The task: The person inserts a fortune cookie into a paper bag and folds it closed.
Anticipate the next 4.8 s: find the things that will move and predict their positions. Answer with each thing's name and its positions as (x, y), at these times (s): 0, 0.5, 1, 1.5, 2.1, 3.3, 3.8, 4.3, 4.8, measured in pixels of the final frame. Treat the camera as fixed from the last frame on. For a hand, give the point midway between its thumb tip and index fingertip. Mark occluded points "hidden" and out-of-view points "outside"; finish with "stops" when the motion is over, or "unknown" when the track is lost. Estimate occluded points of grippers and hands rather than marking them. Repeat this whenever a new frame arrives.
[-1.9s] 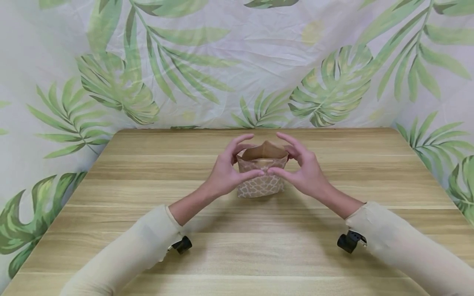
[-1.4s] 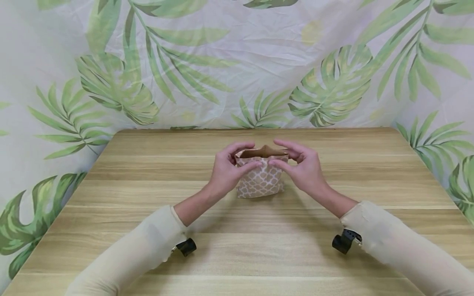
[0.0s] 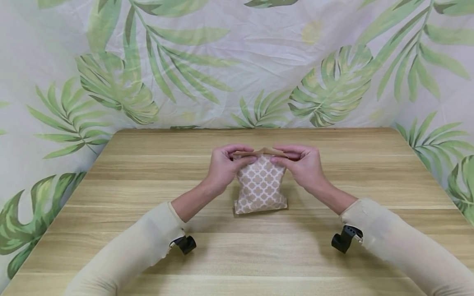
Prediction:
left hand: (246, 155) (245, 154) (242, 155) (240, 159) (240, 167) (245, 162) (245, 161) (255, 160) (263, 160)

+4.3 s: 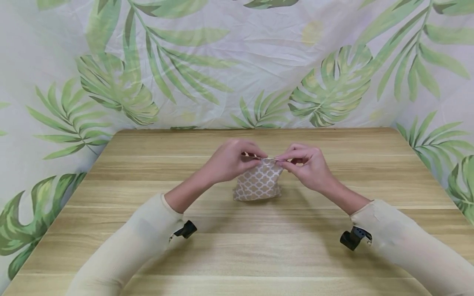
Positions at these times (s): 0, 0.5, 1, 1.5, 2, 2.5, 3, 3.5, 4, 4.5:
brown patterned paper bag: (258, 180) (258, 180) (258, 180) (258, 181) (262, 180) (261, 179) (262, 181) (261, 182) (261, 183) (268, 183)
left hand: (255, 161) (263, 161) (259, 162) (243, 161) (235, 160) (236, 160) (241, 159) (261, 159) (265, 160) (245, 161)

